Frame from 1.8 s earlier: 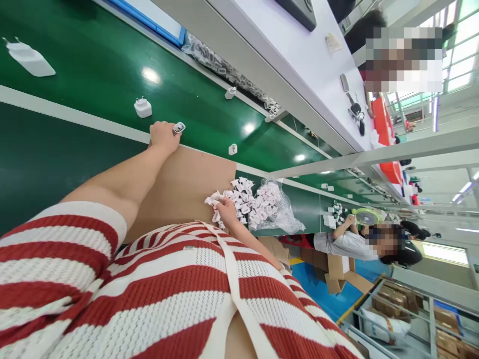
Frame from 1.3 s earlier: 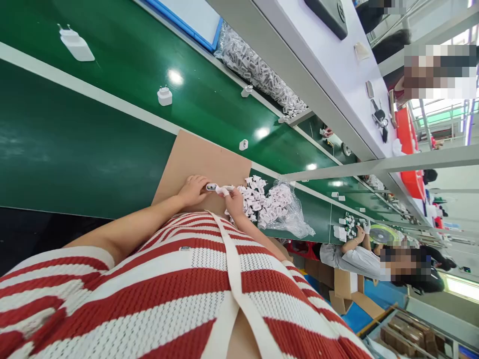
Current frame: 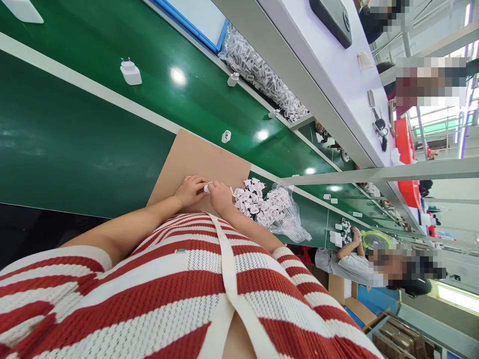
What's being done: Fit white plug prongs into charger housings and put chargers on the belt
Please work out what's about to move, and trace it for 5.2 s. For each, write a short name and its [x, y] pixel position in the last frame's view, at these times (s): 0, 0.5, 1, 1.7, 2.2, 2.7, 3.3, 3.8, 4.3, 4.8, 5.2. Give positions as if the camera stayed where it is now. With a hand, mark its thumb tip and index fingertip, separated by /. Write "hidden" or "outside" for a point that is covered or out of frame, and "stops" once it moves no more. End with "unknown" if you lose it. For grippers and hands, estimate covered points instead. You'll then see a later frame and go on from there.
white charger housing: [207, 187] [210, 188] [200, 102] [102, 53] stops
white charger housing: [226, 137] [226, 137] [226, 137] [211, 122] [210, 185] [210, 184] [208, 184] [207, 190] [206, 188] stops
white plug prong piece: [209, 186] [210, 187] [203, 100] [95, 43] stops
white plug prong piece: hidden hidden [226, 193] [230, 189] [223, 192] [219, 188] [224, 185] [218, 189] [209, 188] stops
left hand: [208, 191]/[210, 188] [206, 186]/[208, 182] [189, 117]/[184, 111] [201, 135]/[198, 132] [210, 188]/[211, 181] [209, 186]/[210, 182] [207, 191]/[209, 173] [207, 194]/[209, 182] [208, 192]/[208, 188] stops
right hand: [212, 190]/[209, 190] [217, 190]/[216, 182] [228, 198]/[227, 195] [227, 189]/[229, 184] [220, 193]/[220, 190] [221, 192]/[218, 188] [223, 183]/[223, 182] [217, 188]/[218, 185] [213, 192]/[208, 192] [211, 193]/[205, 191] [209, 192]/[205, 191]

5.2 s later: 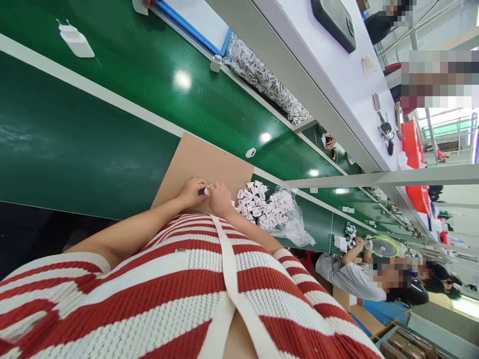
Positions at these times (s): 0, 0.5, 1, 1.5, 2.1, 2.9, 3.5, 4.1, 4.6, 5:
white charger housing: [206, 190] [209, 191] [205, 192] [206, 192] [206, 191] [208, 191] [206, 191] [207, 189] [218, 136] [214, 110]
white plug prong piece: [209, 189] [212, 191] [207, 192] [207, 191] [207, 191] [210, 190] [207, 191] [209, 187] [225, 133] [221, 106]
left hand: [208, 194]/[210, 192] [211, 193]/[212, 190] [209, 192]/[210, 190] [208, 193]/[210, 191] [208, 192]/[210, 191] [211, 192]/[211, 190] [209, 192]/[211, 190] [208, 194]/[210, 192] [210, 144]/[207, 138] [198, 124]/[194, 108]
right hand: [212, 194]/[208, 193] [219, 192]/[214, 190] [214, 192]/[210, 190] [214, 193]/[210, 190] [213, 193]/[209, 190] [216, 192]/[213, 190] [215, 193]/[212, 192] [215, 192]/[210, 192] [243, 201]/[241, 200] [247, 189]/[249, 188]

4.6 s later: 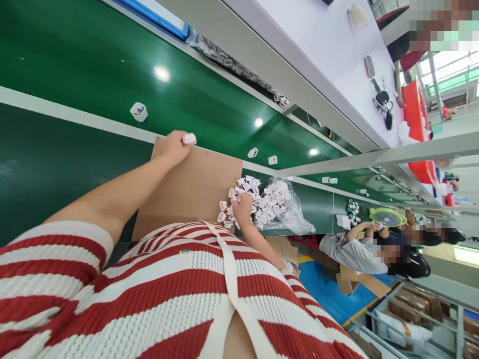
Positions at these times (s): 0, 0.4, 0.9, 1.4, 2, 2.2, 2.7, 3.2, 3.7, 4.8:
white charger housing: [189, 140] [176, 110] [134, 105] stops
white charger housing: [138, 112] [138, 112] [119, 105] [198, 193] [194, 194] [194, 193] [194, 193] [197, 193] [196, 194] [124, 101]
white plug prong piece: [190, 138] [177, 105] [82, 92] stops
white plug prong piece: hidden hidden [239, 182] [216, 199] [197, 196] [196, 195] [195, 194] [198, 193] [197, 194] [122, 96]
left hand: [192, 143]/[188, 137] [174, 123]/[166, 105] [140, 117]/[128, 110] [202, 190]/[203, 184] [203, 190]/[205, 185] [203, 190]/[205, 186] [203, 190]/[205, 186] [202, 190]/[204, 186] [200, 191]/[204, 186] [151, 116]/[127, 102]
right hand: [238, 198]/[236, 196] [241, 184]/[243, 182] [240, 187]/[240, 181] [222, 187]/[222, 185] [215, 190]/[207, 189] [213, 189]/[207, 192] [211, 189]/[206, 192] [211, 190]/[208, 193] [209, 189]/[205, 192] [239, 182]/[240, 178]

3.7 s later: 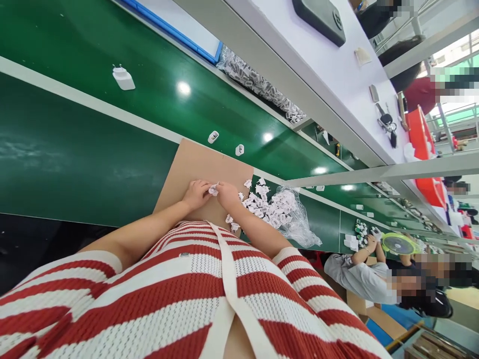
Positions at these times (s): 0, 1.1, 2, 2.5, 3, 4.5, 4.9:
white charger housing: [213, 190] [169, 109] [58, 60] stops
white charger housing: [213, 137] [213, 137] [214, 187] [212, 190] stops
white plug prong piece: [214, 189] [168, 103] [139, 94] stops
white plug prong piece: hidden [248, 186] [231, 194] [220, 191] stops
left hand: [211, 194]/[215, 190] [179, 123]/[162, 110] [214, 192]/[214, 185] [215, 193]/[218, 188] stops
right hand: [220, 192]/[215, 195] [248, 189]/[249, 185] [227, 193]/[229, 189] [223, 195]/[220, 194] stops

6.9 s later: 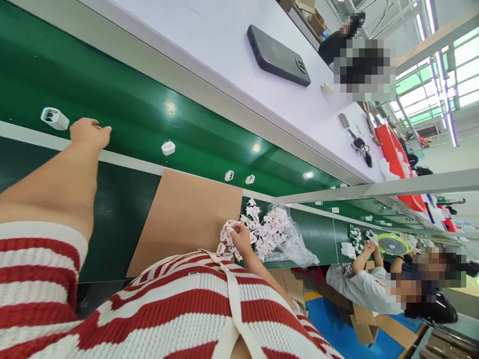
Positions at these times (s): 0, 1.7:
white charger housing: [250, 179] [225, 169]
left hand: [120, 125]/[109, 137] [193, 172]/[189, 158]
right hand: [228, 227]/[230, 225] [222, 171]/[224, 173]

